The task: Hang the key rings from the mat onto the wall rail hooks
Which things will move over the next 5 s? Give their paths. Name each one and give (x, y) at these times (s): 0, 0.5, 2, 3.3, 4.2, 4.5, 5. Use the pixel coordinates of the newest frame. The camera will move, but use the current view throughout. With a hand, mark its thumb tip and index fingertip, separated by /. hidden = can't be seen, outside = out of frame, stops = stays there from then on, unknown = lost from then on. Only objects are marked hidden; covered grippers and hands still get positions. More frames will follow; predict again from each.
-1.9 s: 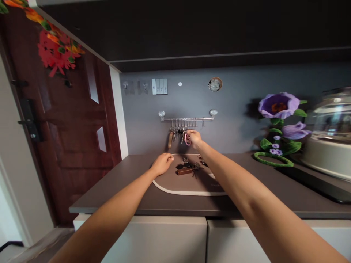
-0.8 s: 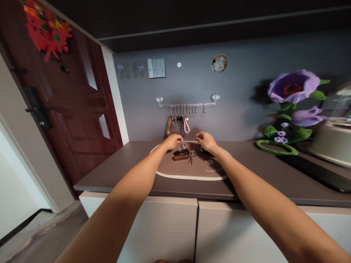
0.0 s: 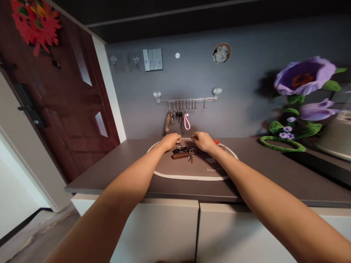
small ring of silver keys: (180, 145) (179, 144) (190, 132) (184, 115) (188, 119) stops
left hand: (178, 141)/(180, 143) (179, 138)/(181, 139) (182, 130)/(183, 130) (179, 137)/(179, 139) (178, 137)/(179, 139) (179, 139)/(180, 140) (181, 148)/(183, 147)
right hand: (193, 139)/(191, 139) (192, 141)/(188, 141) (192, 127)/(193, 129) (188, 109)/(188, 109) (190, 117)/(190, 114) (189, 123)/(190, 119) (192, 134)/(191, 131)

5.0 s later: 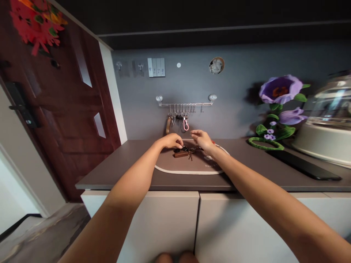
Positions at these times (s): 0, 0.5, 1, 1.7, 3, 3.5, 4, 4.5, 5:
key ring with brown rectangular tag: (180, 153) (180, 153) (180, 150) (181, 147) (188, 144) (193, 133) (192, 121) (191, 123) (191, 125)
left hand: (182, 148)/(183, 147) (182, 147)/(183, 148) (181, 141)/(181, 142) (182, 130)/(181, 131) (188, 128)/(188, 128) (182, 127)/(181, 129) (181, 135)/(182, 139) stops
right hand: (191, 136)/(190, 132) (192, 141)/(189, 140) (192, 141)/(189, 141) (190, 138)/(187, 137) (191, 131)/(188, 132) (195, 120)/(195, 121) (194, 111)/(194, 110) (193, 113)/(193, 112) (192, 117)/(191, 116)

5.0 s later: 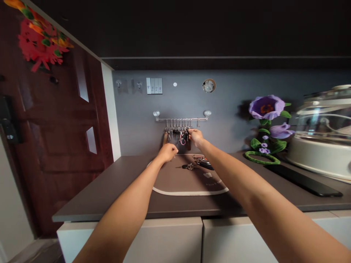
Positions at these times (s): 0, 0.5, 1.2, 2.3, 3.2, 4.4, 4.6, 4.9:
key ring with black-headed key: (188, 167) (188, 167) (188, 167) (184, 161) (184, 149) (189, 150) (193, 153) (195, 147)
left hand: (177, 151)/(178, 154) (179, 152)/(180, 153) (183, 169)/(187, 164) (182, 157)/(184, 160) (179, 145)/(182, 145) (187, 152)/(189, 155) (190, 155)/(191, 157) (189, 155)/(190, 159)
right hand: (188, 131)/(188, 131) (188, 132)/(188, 132) (193, 148)/(191, 146) (191, 155)/(188, 153) (189, 150)/(189, 150) (194, 144)/(193, 146) (194, 143)/(193, 145) (196, 136)/(197, 139)

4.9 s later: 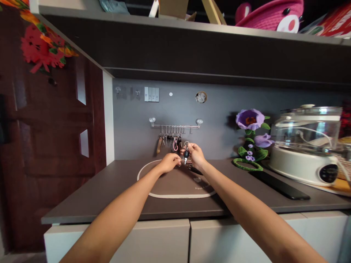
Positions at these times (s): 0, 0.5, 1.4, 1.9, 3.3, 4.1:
key ring with black-headed key: (186, 153) (184, 140) (183, 141) stops
key ring with large black car fob: (195, 170) (195, 170) (195, 170) (195, 170) (207, 170) (203, 169)
left hand: (181, 160)/(182, 164) (178, 161)/(179, 165) (175, 160)/(177, 164) (175, 160)/(176, 164) (193, 167)/(196, 164) (189, 166)/(190, 164)
right hand: (187, 142)/(188, 145) (185, 131)/(185, 133) (183, 132)/(184, 134) (183, 134)/(184, 135) (202, 159)/(199, 156) (200, 160)/(197, 157)

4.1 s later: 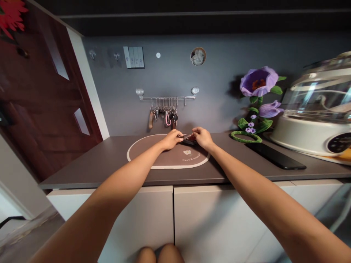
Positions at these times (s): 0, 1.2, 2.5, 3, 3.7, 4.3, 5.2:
key ring with large black car fob: (188, 140) (173, 137) (183, 129) (182, 117) (177, 115) (179, 118) (179, 118)
left hand: (182, 140)/(183, 138) (172, 122)/(173, 123) (173, 124)/(177, 126) (175, 125)/(175, 127) (170, 126)/(171, 129) (169, 127)/(169, 129) (171, 131)/(173, 132)
right hand: (195, 134)/(191, 130) (183, 133)/(182, 134) (188, 115)/(187, 119) (186, 102)/(187, 106) (182, 102)/(181, 107) (181, 105)/(181, 109) (183, 132)/(183, 133)

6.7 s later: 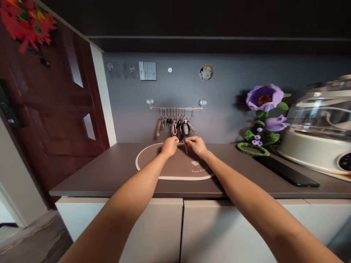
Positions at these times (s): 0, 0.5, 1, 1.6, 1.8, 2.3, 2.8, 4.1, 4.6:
key ring with brown rectangular tag: (179, 132) (179, 132) (179, 132) (179, 132) (179, 132) (179, 132) (179, 132) (178, 131) (180, 123)
key ring with large black car fob: (185, 129) (185, 129) (185, 129) (185, 129) (185, 129) (185, 129) (185, 129) (184, 126) (183, 114)
key ring with small red tag: (186, 147) (189, 136) (197, 119) (194, 122) (194, 122) (194, 122) (194, 122) hidden hidden
key ring with tan strap: (159, 129) (159, 129) (159, 129) (159, 129) (159, 129) (159, 129) (159, 129) (172, 128) (174, 118)
left hand: (177, 141)/(179, 142) (178, 140)/(180, 142) (179, 141)/(181, 145) (178, 139)/(180, 141) (180, 138)/(178, 133) (169, 158)/(158, 129) (162, 164)/(150, 137) unknown
right hand: (185, 140)/(184, 142) (191, 130)/(190, 132) (198, 114)/(197, 117) unknown

